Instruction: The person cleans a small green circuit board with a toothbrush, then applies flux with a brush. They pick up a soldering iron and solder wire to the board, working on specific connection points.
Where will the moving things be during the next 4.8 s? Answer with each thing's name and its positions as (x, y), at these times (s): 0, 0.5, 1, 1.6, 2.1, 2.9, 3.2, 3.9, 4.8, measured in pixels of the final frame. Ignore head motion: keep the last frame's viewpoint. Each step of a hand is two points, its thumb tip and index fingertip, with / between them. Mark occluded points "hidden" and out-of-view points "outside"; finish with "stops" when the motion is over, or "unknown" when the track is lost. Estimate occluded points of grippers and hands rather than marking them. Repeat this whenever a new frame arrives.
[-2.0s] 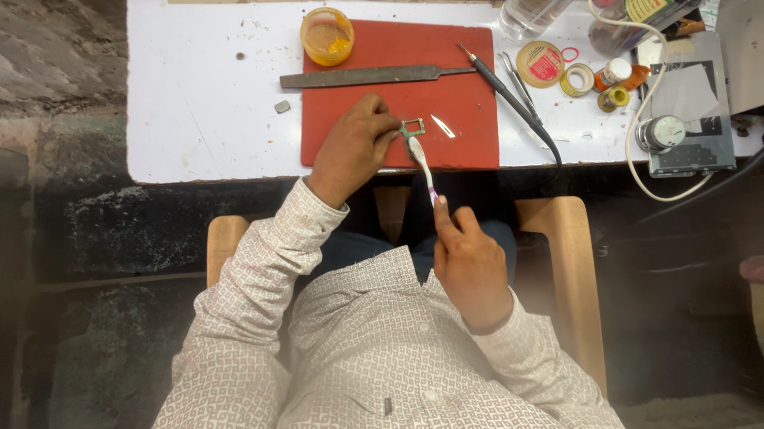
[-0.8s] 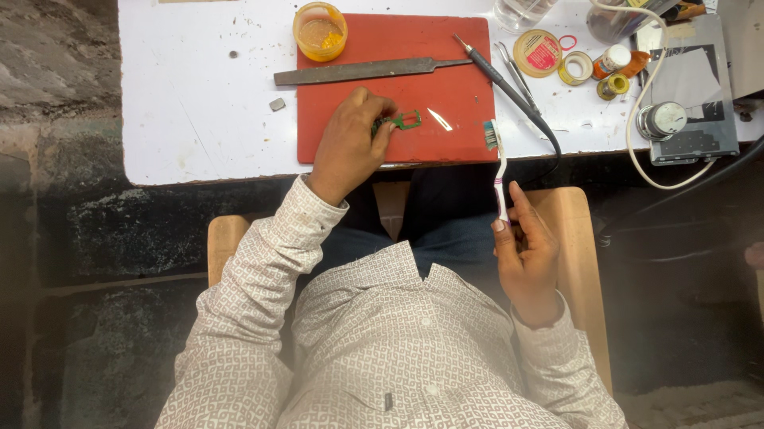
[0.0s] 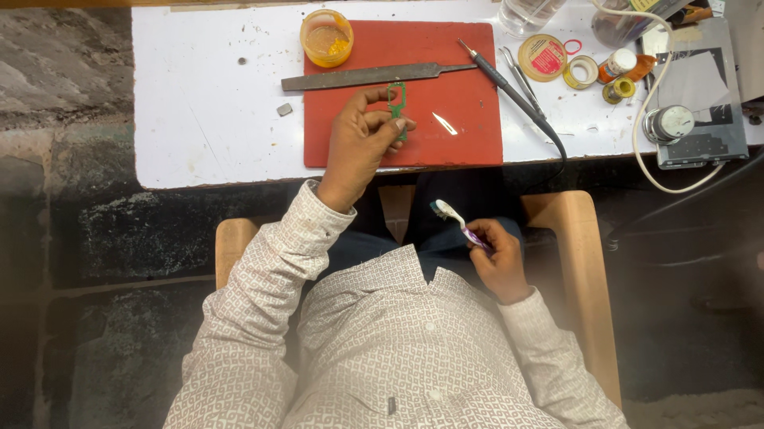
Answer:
small green circuit board: (398, 112) (383, 108) (378, 102) (381, 102) (382, 108) (406, 123) stops
white and purple toothbrush: (464, 228) (460, 223) (459, 223) (459, 224) (459, 224) (612, 132) (605, 96) (607, 110) (607, 110)
small silver scalpel blade: (445, 124) (445, 124) (445, 124) (445, 124) (445, 124) (445, 124) (445, 124) (442, 120) (476, 112)
left hand: (400, 120)/(395, 98) (388, 115)/(386, 99) (389, 103)/(391, 109) (385, 105)/(394, 111) (397, 104)/(394, 122) (400, 130)/(402, 114) (398, 132)/(397, 112) (398, 134)/(399, 121) (367, 52)/outside
right hand: (476, 246)/(468, 228) (471, 238)/(462, 219) (470, 238)/(462, 219) (470, 238)/(461, 219) (470, 238)/(461, 218) (607, 163)/(614, 153) (612, 123)/(618, 107) (450, 125)/(452, 123) (479, 121)/(481, 114)

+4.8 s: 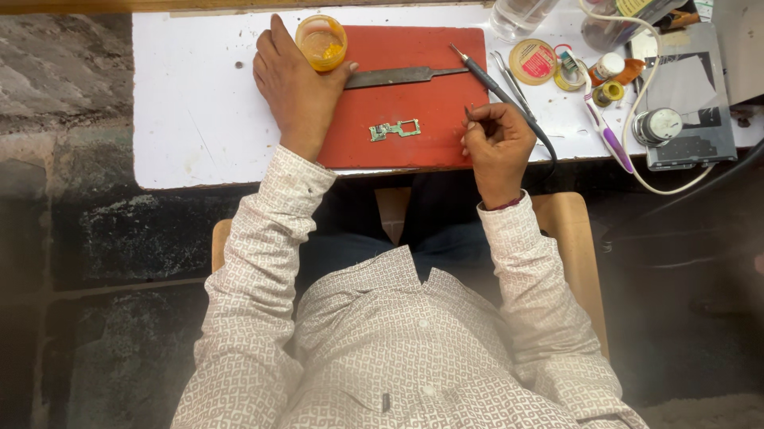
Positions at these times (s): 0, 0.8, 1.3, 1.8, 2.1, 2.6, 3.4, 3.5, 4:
small silver scalpel blade: (468, 114) (438, 111) (398, 76) (392, 82) (413, 74) (429, 109) (423, 137) (417, 142) (414, 139)
yellow flux jar: (321, 43) (353, 75) (369, 85) (369, 86) (350, 65) (335, 53) stops
left hand: (361, 55)/outside (371, 101)/(341, 33) (368, 118)/(364, 51) (369, 117)/(366, 50) (374, 89)/(328, 28) (368, 69)/(302, 15) (431, 283)/(436, 270) (398, 178)/(395, 159) (384, 142)/(379, 126)
right hand: (471, 123)/(473, 116) (450, 115)/(446, 105) (406, 83)/(406, 76) (404, 87)/(402, 78) (421, 80)/(421, 72) (438, 115)/(441, 110) (433, 148)/(432, 140) (428, 148)/(428, 140) (425, 148)/(422, 142)

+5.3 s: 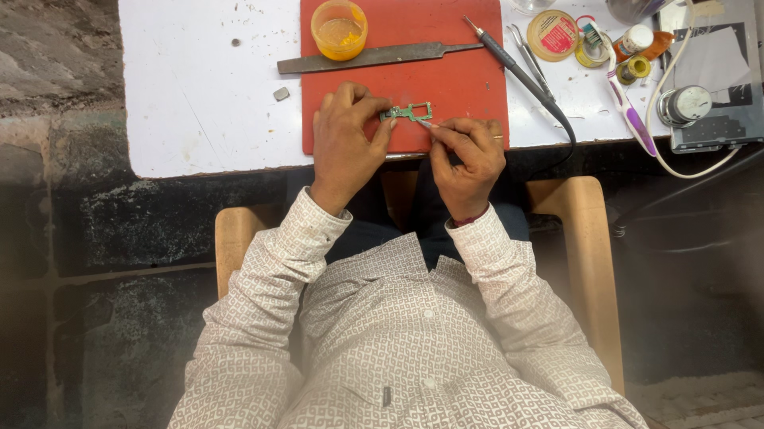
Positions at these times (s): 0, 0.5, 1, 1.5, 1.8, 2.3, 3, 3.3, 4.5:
small silver scalpel blade: (425, 124) (428, 124) (422, 124) (429, 124) (443, 115) (426, 81) (402, 30) (447, 89) (428, 123)
right hand: (438, 133)/(433, 130) (439, 133)/(435, 129) (435, 135)/(432, 130) (444, 134)/(440, 128) (452, 121)/(453, 113) (383, 12)/(373, 10) (418, 25)/(415, 18) (467, 95)/(468, 81) (440, 132)/(438, 129)

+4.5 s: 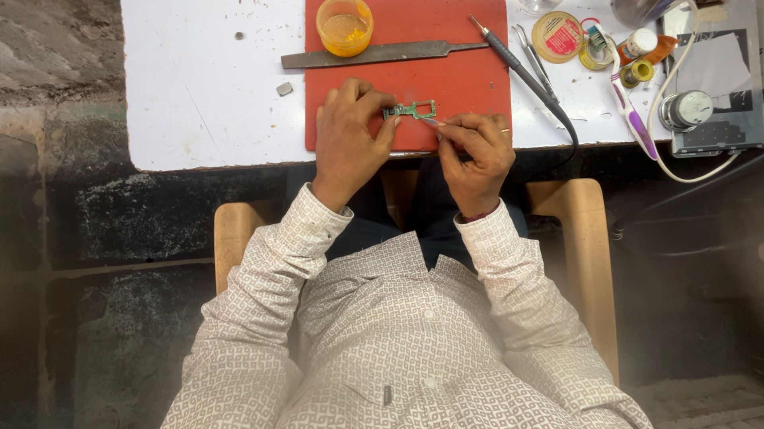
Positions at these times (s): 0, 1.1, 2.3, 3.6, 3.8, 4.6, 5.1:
small silver scalpel blade: (431, 122) (427, 124) (425, 124) (437, 126) (428, 123) (429, 123) (459, 48)
right hand: (443, 131)/(441, 128) (438, 131)/(437, 130) (437, 130)/(437, 129) (450, 131)/(448, 127) (442, 132)/(441, 130) (445, 133)/(441, 130) (470, 47)/(474, 44)

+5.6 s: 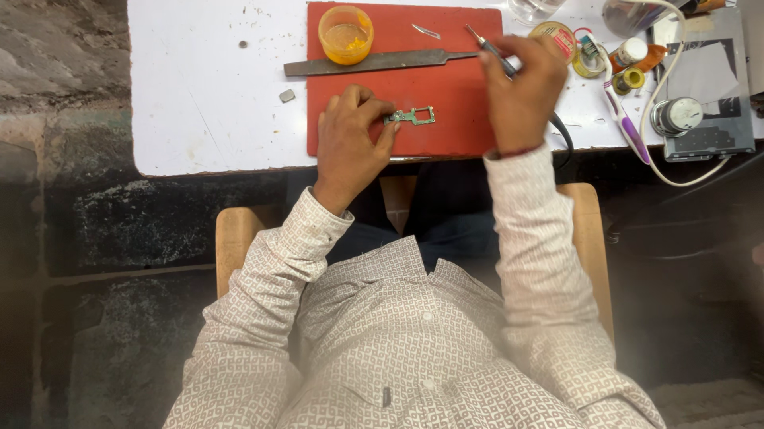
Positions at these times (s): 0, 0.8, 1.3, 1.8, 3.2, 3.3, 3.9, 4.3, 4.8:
dark corded soldering iron: (507, 68) (524, 81) (443, 154) (453, 179) (727, 221) (718, 220) outside outside (489, 60)
yellow solder wire spool: (628, 81) (628, 81) (628, 81) (628, 81) (640, 81) (640, 81) (682, 88) (518, 235) (377, 225)
left hand: (396, 127)/(391, 112) (408, 124)/(402, 116) (455, 166)/(465, 160) (458, 192)/(474, 197) (623, 89)/(654, 56) (630, 78)/(667, 43) (678, 104)/(675, 84) (516, 242)/(523, 224) (382, 233)/(371, 227)
right hand: (480, 53)/(493, 39) (526, 108)/(530, 93) (443, 226)/(450, 226) (416, 240)/(434, 207) (760, 250)/(732, 238) (753, 240)/(725, 231) outside outside (454, 47)/(458, 32)

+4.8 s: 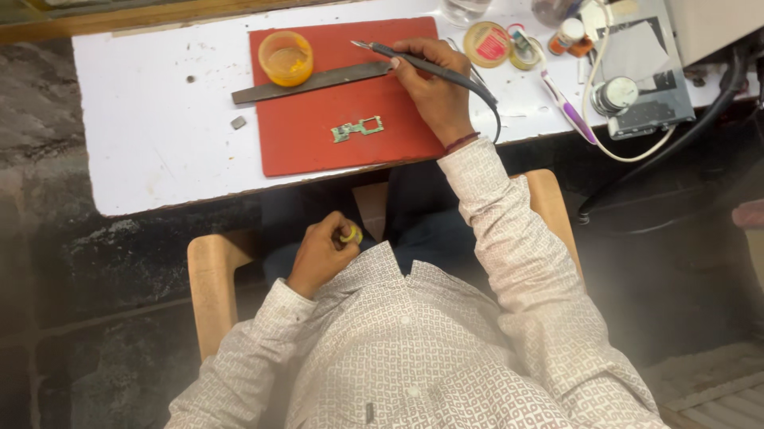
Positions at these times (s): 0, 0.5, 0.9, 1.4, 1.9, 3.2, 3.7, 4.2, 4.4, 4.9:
dark corded soldering iron: (424, 64) (422, 58) (423, 54) (417, 82) (487, 61) hidden hidden hidden (604, 166) (485, 154)
yellow solder wire spool: (350, 235) (351, 234) (350, 235) (351, 235) (351, 233) hidden hidden (359, 215) (368, 202) (336, 128)
left hand: (357, 241)/(345, 237) (359, 243)/(346, 237) (358, 243)/(344, 237) (358, 244)/(344, 238) (359, 239)/(345, 235) (341, 207)/(341, 191) (341, 206)/(342, 191) (358, 212)/(354, 208) (364, 209)/(356, 204) (348, 134)/(335, 135)
right hand: (392, 56)/(394, 42) (387, 45)/(388, 34) (392, 36)/(390, 27) (393, 72)/(382, 60) (480, 53)/(474, 47) unknown

